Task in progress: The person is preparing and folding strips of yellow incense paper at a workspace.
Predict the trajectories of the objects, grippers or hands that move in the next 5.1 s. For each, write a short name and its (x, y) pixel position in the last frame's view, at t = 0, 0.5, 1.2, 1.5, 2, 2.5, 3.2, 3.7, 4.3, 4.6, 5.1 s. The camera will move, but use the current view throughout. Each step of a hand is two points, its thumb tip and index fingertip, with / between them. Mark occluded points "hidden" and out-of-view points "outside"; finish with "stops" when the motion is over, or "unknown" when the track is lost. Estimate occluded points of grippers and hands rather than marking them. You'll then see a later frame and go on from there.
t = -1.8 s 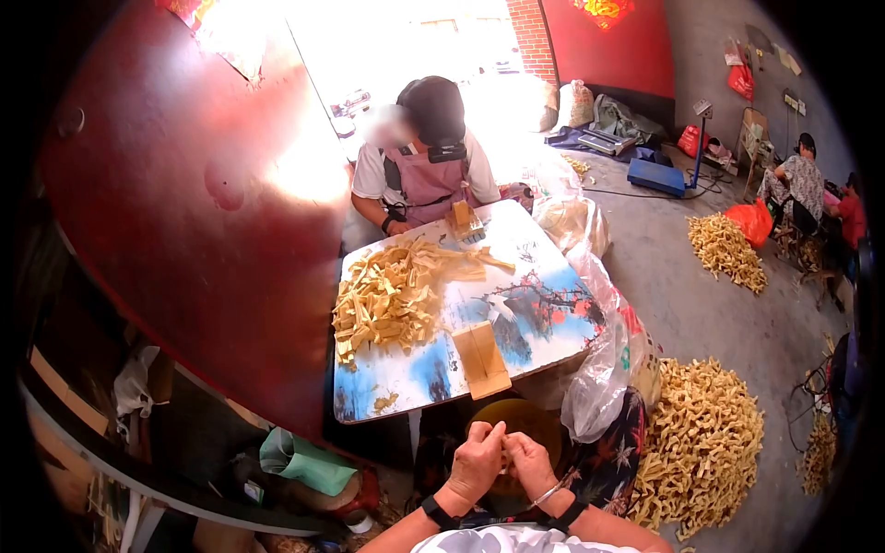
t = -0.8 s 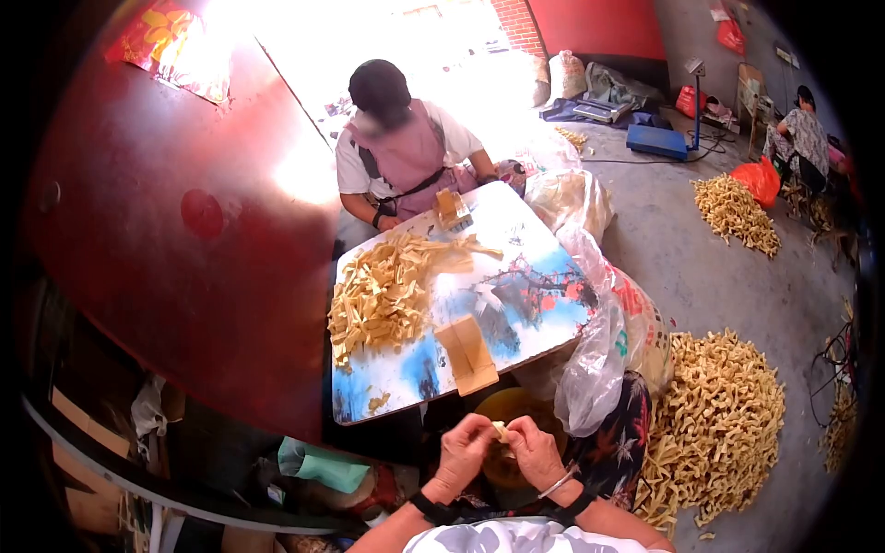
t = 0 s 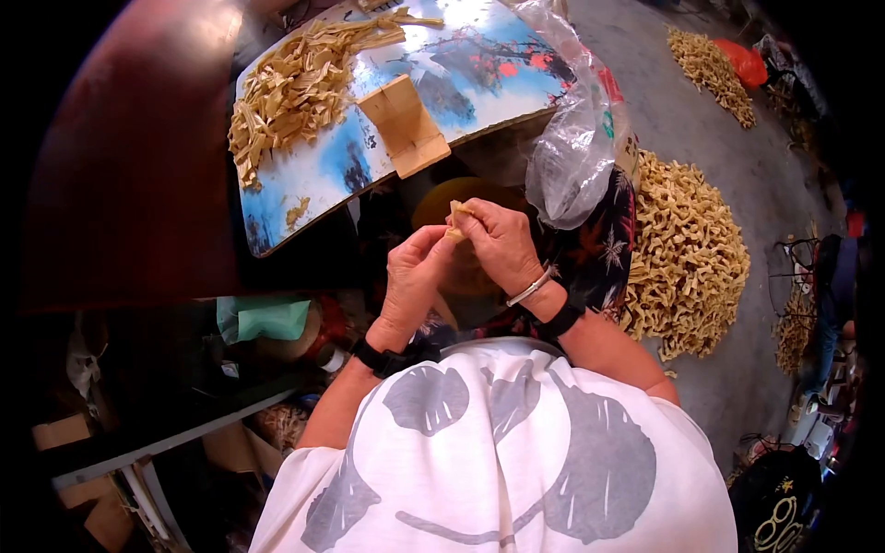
short yellow paper strip: (456, 221) (463, 220) (423, 226) (413, 165) (390, 108) (388, 207) (434, 233) (463, 256) (458, 257) (456, 257) (450, 261)
left hand: (455, 241)/(460, 229) (447, 244)/(443, 244) (417, 209)/(418, 203) (401, 185)/(398, 177) (380, 116)/(382, 116) (373, 180)/(376, 175) (428, 234)/(448, 241) (450, 257)/(448, 260) (457, 257)/(447, 258) (460, 256)/(453, 249) (450, 255)/(444, 257)
right hand: (461, 213)/(463, 219) (443, 237)/(447, 232) (420, 227)/(426, 234) (419, 143)/(419, 154) (410, 97)/(420, 97) (456, 154)/(462, 154) (446, 264)/(449, 253) (466, 251)/(466, 246) (459, 260)/(463, 254) (462, 257)/(465, 247) (455, 258)/(458, 244)

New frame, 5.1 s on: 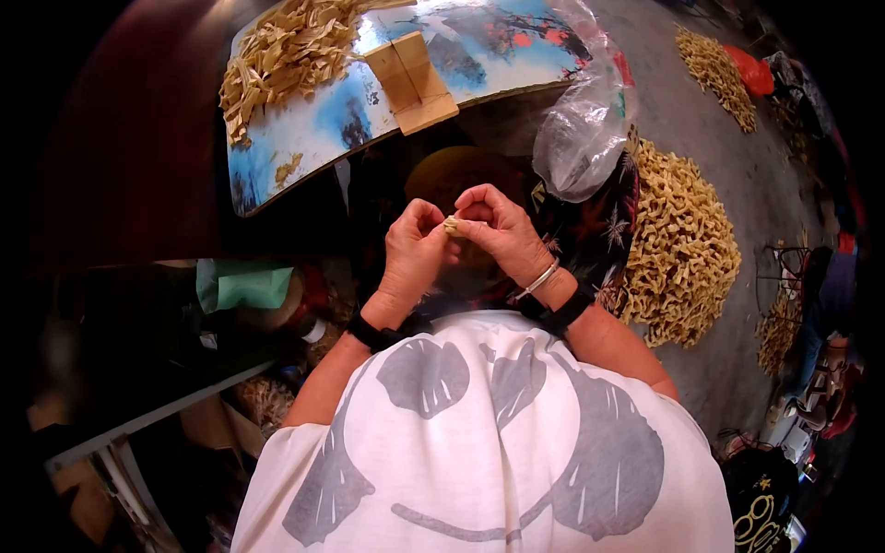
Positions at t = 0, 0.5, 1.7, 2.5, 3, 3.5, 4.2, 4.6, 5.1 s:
short yellow paper strip: (451, 225) (455, 213) (475, 206) (447, 249) (454, 210) hidden hidden hidden hidden
long yellow paper strip: hidden hidden hidden hidden hidden hidden (628, 257) (750, 241) (762, 251)
left hand: (451, 219)/(444, 221) (455, 216)/(460, 211) (465, 232)/(473, 230) (449, 202)/(446, 204) (446, 182)/(446, 183) (465, 206)/(468, 202) (484, 218)/(488, 216) (562, 216)/(573, 182) (677, 312)/(699, 282)
right hand: (457, 222)/(461, 208) (463, 211)/(469, 210) (461, 219)/(471, 214) (445, 231)/(442, 235) (571, 192)/(577, 173) (615, 262)/(616, 259) (636, 261)/(638, 261) (800, 223)/(783, 210) unknown

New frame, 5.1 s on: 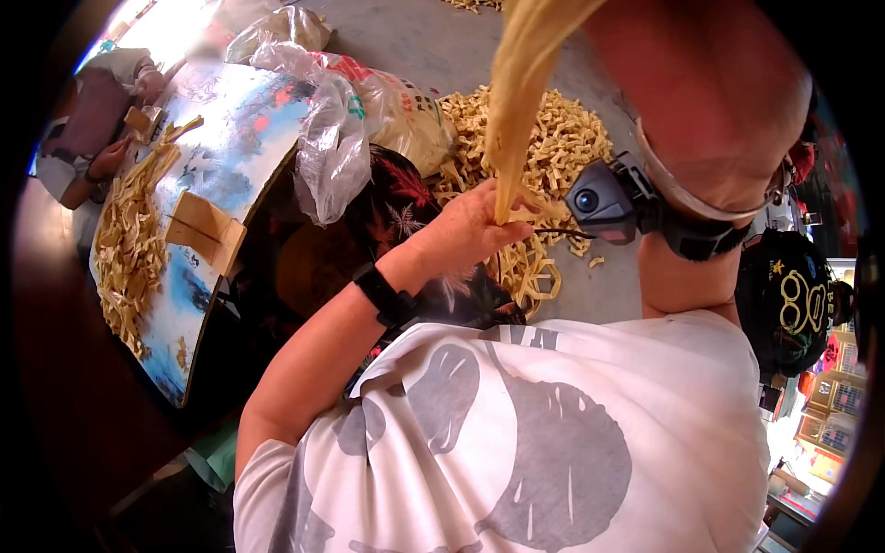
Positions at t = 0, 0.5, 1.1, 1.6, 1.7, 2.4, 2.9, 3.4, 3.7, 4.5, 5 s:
long yellow paper strip: (514, 118) (520, 162) (367, 100) (414, 364) (388, 355) (274, 293) (347, 232) (318, 318) (326, 306) (315, 303) (309, 305)
left hand: (523, 232)/(524, 188) (497, 169)/(507, 172) unknown

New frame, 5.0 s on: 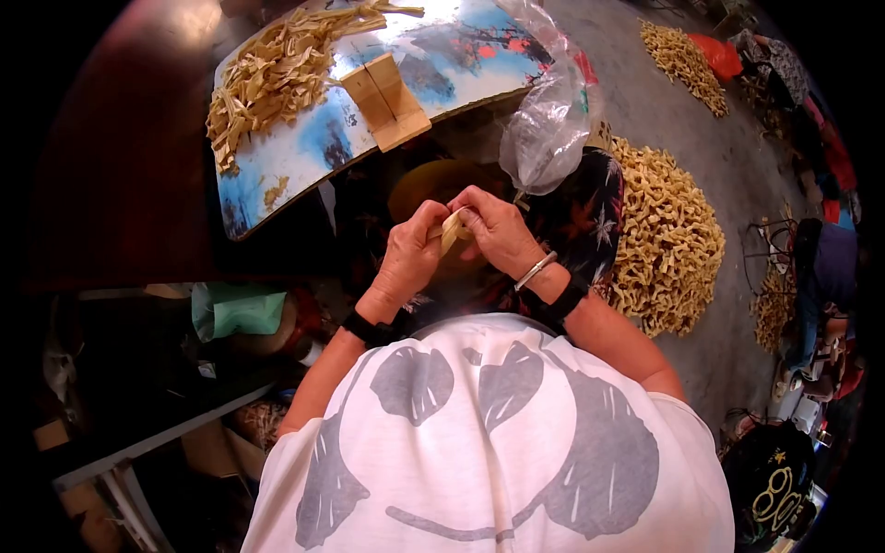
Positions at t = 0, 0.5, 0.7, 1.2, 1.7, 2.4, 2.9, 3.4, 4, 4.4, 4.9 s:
long yellow paper strip: (451, 229) (449, 230) (448, 229) (445, 224) (441, 219) (417, 204) (410, 213) (447, 191) (416, 177) (378, 91) (346, 96)
left hand: (439, 227)/(449, 216) (432, 223)/(440, 215) (432, 223)/(439, 213) (434, 227)/(442, 208) (433, 221)/(437, 223) (432, 214)/(438, 201) (423, 204)/(435, 196) (432, 222)/(441, 232) (400, 196)/(408, 211) (358, 106)/(361, 116) (341, 100)/(357, 106)
right hand: (460, 212)/(460, 209) (453, 211)/(455, 215) (450, 217)/(449, 218) (452, 217)/(441, 216) (443, 215)/(442, 218) (440, 214)/(445, 202) (427, 232)/(427, 211) (428, 211)/(440, 207) (422, 153)/(425, 156) (395, 71)/(401, 79) (408, 82)/(411, 84)

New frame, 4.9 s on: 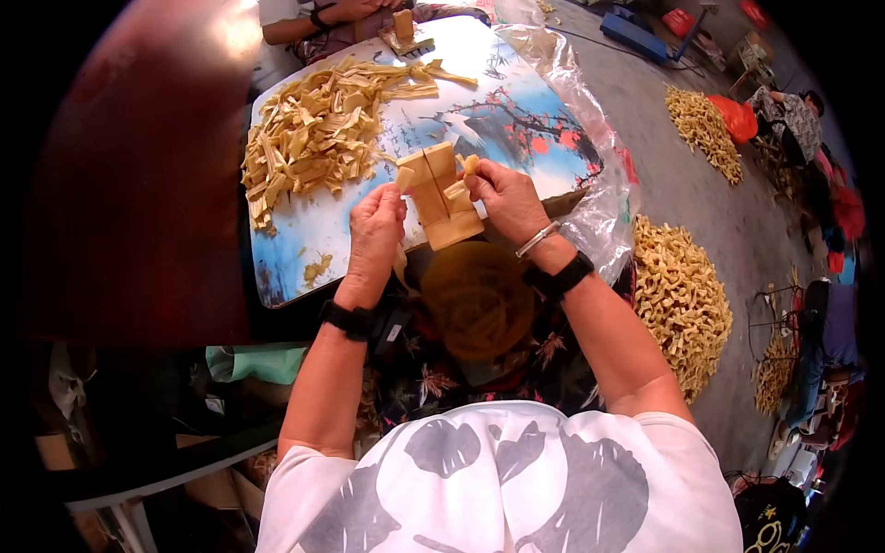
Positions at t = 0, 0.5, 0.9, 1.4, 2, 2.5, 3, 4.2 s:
long yellow paper strip: (402, 184) (440, 260) (471, 323) (491, 332) (484, 339) (489, 352) (496, 348) hidden
left hand: (397, 188)/(412, 196) (473, 287)/(476, 280) (478, 322)/(487, 319) (478, 328)/(481, 323) (491, 333)/(493, 330) (481, 334)/(486, 335) (480, 357)/(490, 341) (500, 327)/(499, 322)
right hand: (467, 180)/(468, 179) (469, 282)/(473, 268) (482, 353)/(487, 350) (512, 329)/(517, 326) (509, 343)/(507, 338) (489, 365)/(483, 354) (504, 322)/(499, 327) (505, 315)/(500, 321)

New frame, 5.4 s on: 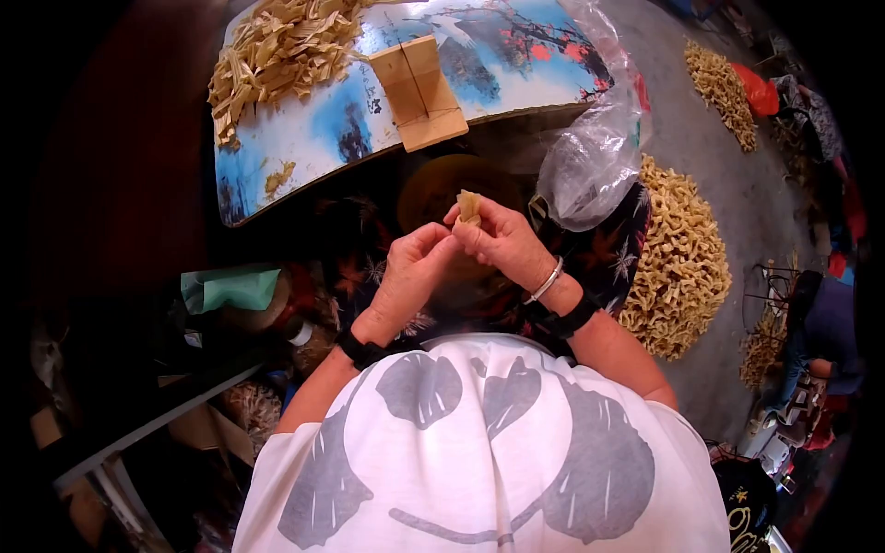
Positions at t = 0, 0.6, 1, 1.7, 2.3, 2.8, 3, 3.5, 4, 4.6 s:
long yellow paper strip: (467, 210) (452, 145) (413, 67) (444, 168) (469, 257) (457, 243) (466, 250) (459, 275) (462, 259) (448, 222)
left hand: (457, 237)/(462, 244) (428, 169)/(433, 173) (395, 72)/(397, 78) (442, 189)/(440, 183) (450, 247)/(459, 241) (448, 240)/(457, 229) (463, 252)/(475, 239) (466, 264)/(468, 267) (454, 252)/(455, 254) (430, 223)/(445, 216)
right hand: (456, 230)/(458, 228) (468, 123)/(460, 129) (438, 57)/(443, 57) (442, 182)/(438, 164) (481, 242)/(480, 238) (463, 246)/(460, 248) (472, 244)/(467, 242) (465, 265)/(456, 275) (475, 253)/(462, 264) (476, 248)/(480, 247)

